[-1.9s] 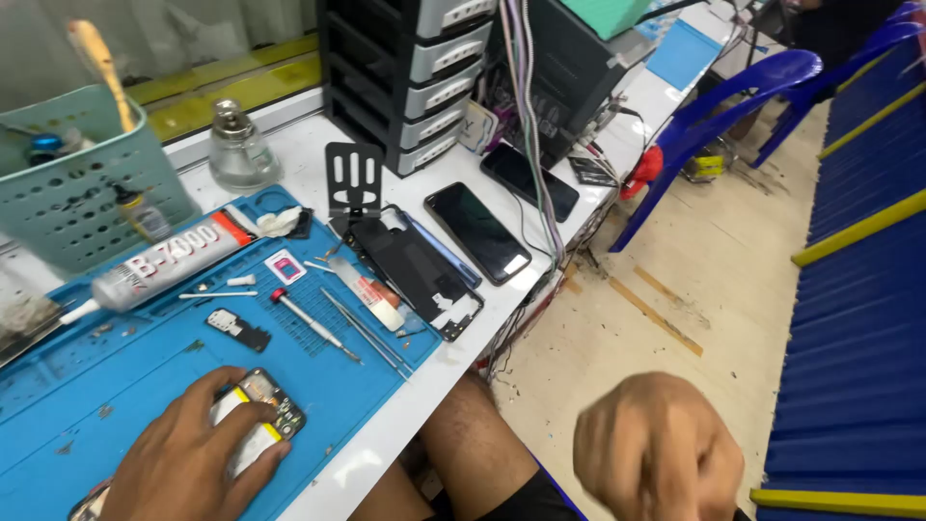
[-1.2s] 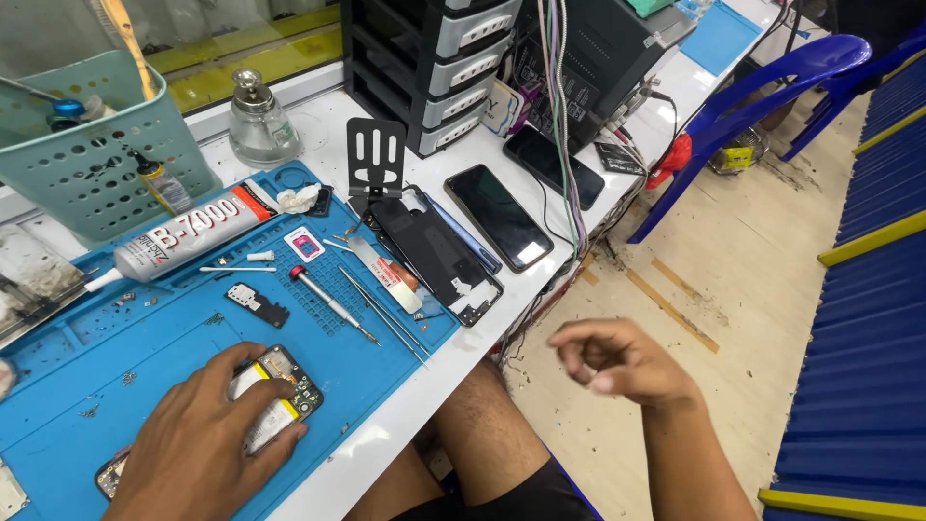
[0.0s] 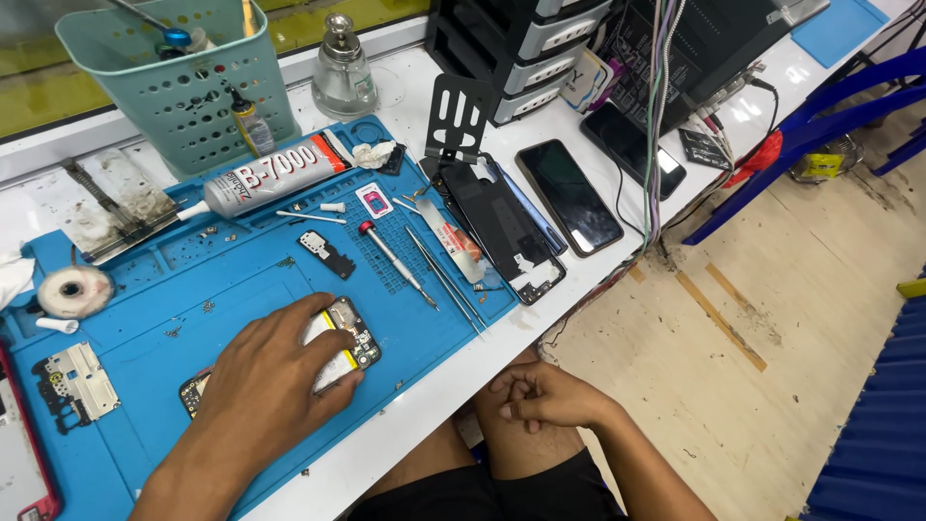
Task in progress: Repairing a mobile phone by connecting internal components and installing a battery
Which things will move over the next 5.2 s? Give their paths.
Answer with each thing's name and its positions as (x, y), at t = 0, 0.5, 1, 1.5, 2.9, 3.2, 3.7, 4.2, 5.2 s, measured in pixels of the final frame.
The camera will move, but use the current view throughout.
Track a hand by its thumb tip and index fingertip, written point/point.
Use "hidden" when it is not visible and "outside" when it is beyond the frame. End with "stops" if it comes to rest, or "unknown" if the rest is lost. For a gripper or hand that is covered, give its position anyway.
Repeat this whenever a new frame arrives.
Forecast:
left hand: (356, 380)/(344, 347) (353, 380)/(345, 347) (357, 376)/(347, 343) (355, 376)/(350, 341) (364, 364)/(359, 327) stops
right hand: (503, 413)/(492, 399) (507, 412)/(499, 396) (559, 389)/(562, 376) (618, 421)/(619, 407) (542, 432)/(556, 408) (548, 447)/(560, 411) (541, 438)/(558, 415) (557, 419)/(570, 413) (575, 409)/(574, 396)

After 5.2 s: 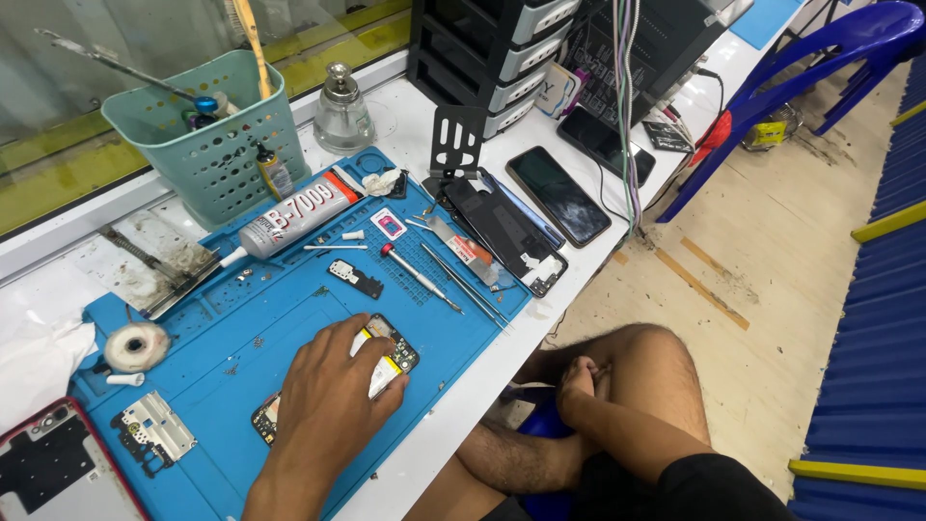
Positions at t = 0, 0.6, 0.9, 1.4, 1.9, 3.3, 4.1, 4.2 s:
right hand: (585, 393)/(582, 382) (571, 393)/(579, 388) (583, 383)/(580, 377) (597, 387)/(587, 379) (597, 393)/(581, 378) (576, 413)/(590, 410) (534, 507)/(534, 445) outside/(519, 486)

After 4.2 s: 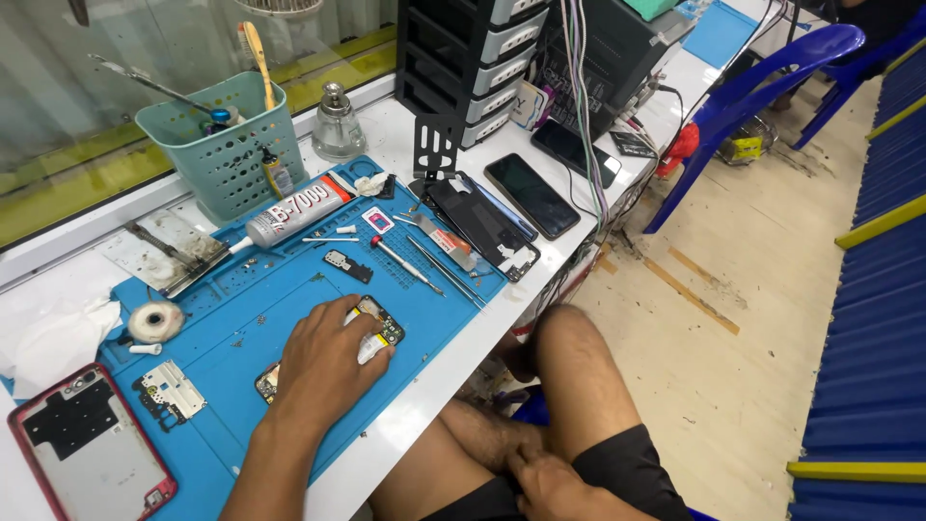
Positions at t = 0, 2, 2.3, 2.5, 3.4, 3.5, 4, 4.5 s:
opened smartphone with exposed battery: (330, 355) (319, 359) (318, 359) (321, 355) (325, 360) (327, 362) (324, 358) (314, 373)
left hand: (389, 352)/(377, 327) (379, 359)/(365, 328) (380, 358)/(365, 328) (378, 351)/(368, 330) (387, 361)/(360, 308) (393, 364)/(354, 307) (378, 367)/(331, 320) (274, 344)/(265, 362)

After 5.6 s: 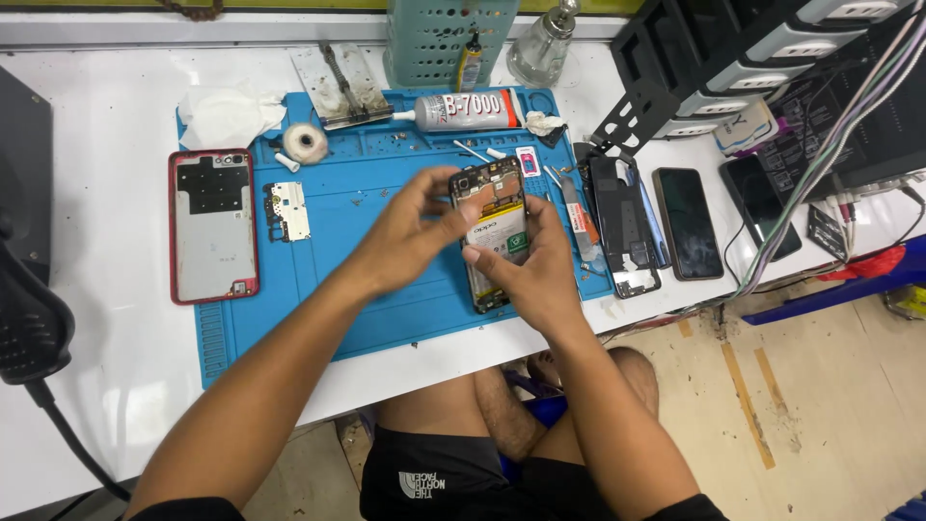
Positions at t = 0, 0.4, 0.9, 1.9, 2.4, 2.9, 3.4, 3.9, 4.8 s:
opened smartphone with exposed battery: (496, 234) (493, 244) (504, 255) (504, 264) (500, 263) (499, 263) (504, 276) (498, 277) (493, 280)
left hand: (477, 209)/(458, 177) (501, 241)/(525, 251) (506, 263)/(532, 262) (512, 270)/(540, 273) (508, 266)/(536, 268) (511, 270)/(532, 274) (508, 275)/(529, 282) (503, 271)/(512, 283) (512, 259)/(506, 280)
right hand: (468, 250)/(508, 199) (531, 253)/(558, 203) (529, 241)/(540, 225) (549, 244)/(551, 238) (569, 247)/(575, 232) (562, 254)/(557, 232) (561, 252)/(554, 222) (557, 254)/(551, 230) (539, 264)/(528, 248)

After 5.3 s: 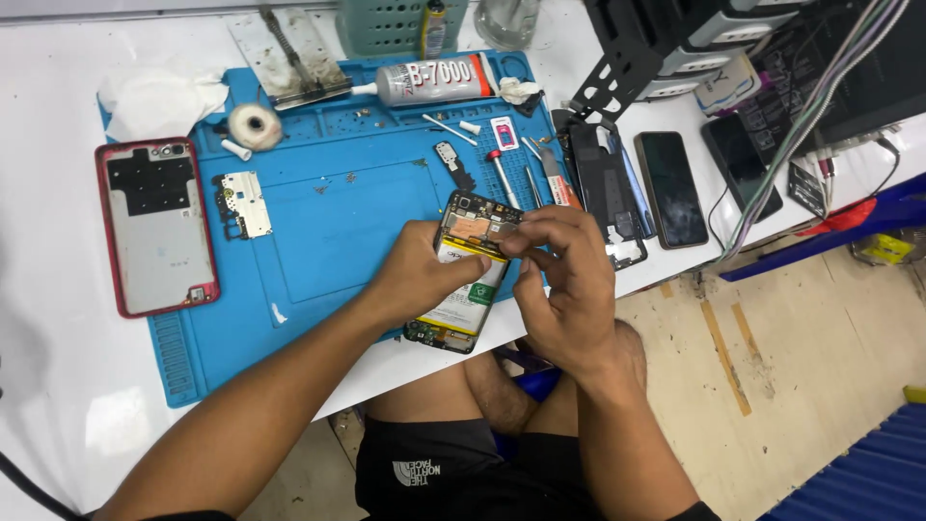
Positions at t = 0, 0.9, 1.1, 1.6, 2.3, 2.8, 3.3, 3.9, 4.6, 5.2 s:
opened smartphone with exposed battery: (463, 274) (455, 278) (455, 278) (452, 279) (453, 285) (455, 282) (452, 283) (451, 285) (456, 275) (453, 245)
left hand: (502, 253)/(479, 267) (479, 259)/(484, 262) (480, 264)/(486, 269) (470, 265)/(475, 276) (476, 270)/(480, 279) (478, 240)/(464, 280) (479, 229)/(459, 274) (475, 244)/(454, 276) (468, 244)/(475, 259) (451, 209)/(454, 233)
right hand: (530, 257)/(524, 230) (516, 259)/(491, 225) (520, 252)/(504, 214) (517, 257)/(505, 215) (516, 255)/(507, 211) (531, 255)/(532, 223) (517, 267)/(505, 233) (519, 263)/(515, 233) (513, 257)/(532, 225) (476, 269)/(493, 236)

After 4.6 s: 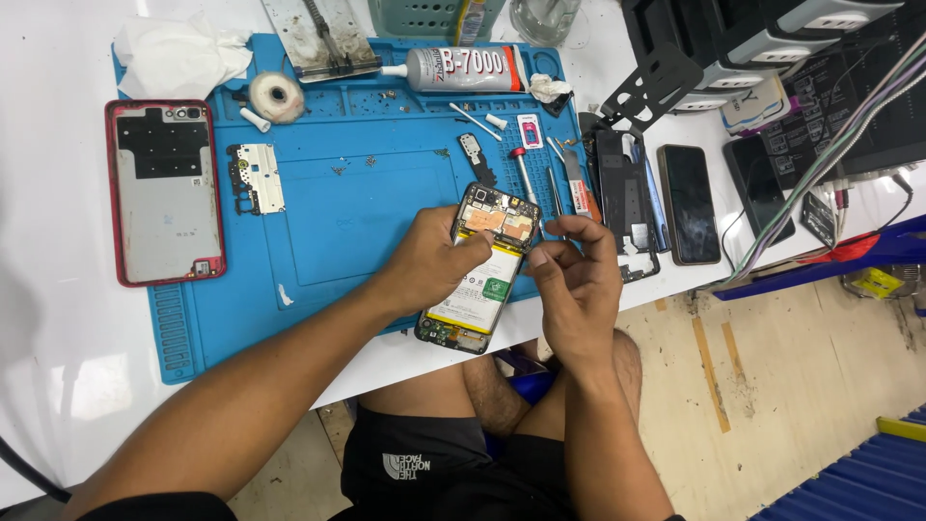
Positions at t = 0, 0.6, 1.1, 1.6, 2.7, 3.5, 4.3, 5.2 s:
opened smartphone with exposed battery: (479, 269) (479, 238) (485, 244) (485, 244) (489, 249) (491, 254) (490, 256) (476, 246)
left hand: (494, 238)/(499, 255) (484, 200)/(486, 226) (488, 202)/(489, 234) (487, 206)/(486, 242) (492, 219)/(484, 259) (489, 229)/(480, 262) (482, 241)/(469, 257) (469, 215)/(476, 215)
right hand: (537, 256)/(560, 225) (497, 265)/(517, 232) (512, 257)/(519, 240) (504, 259)/(518, 243) (504, 256)/(514, 247) (513, 269)/(518, 251) (519, 268)/(523, 249) (509, 254)/(517, 249)

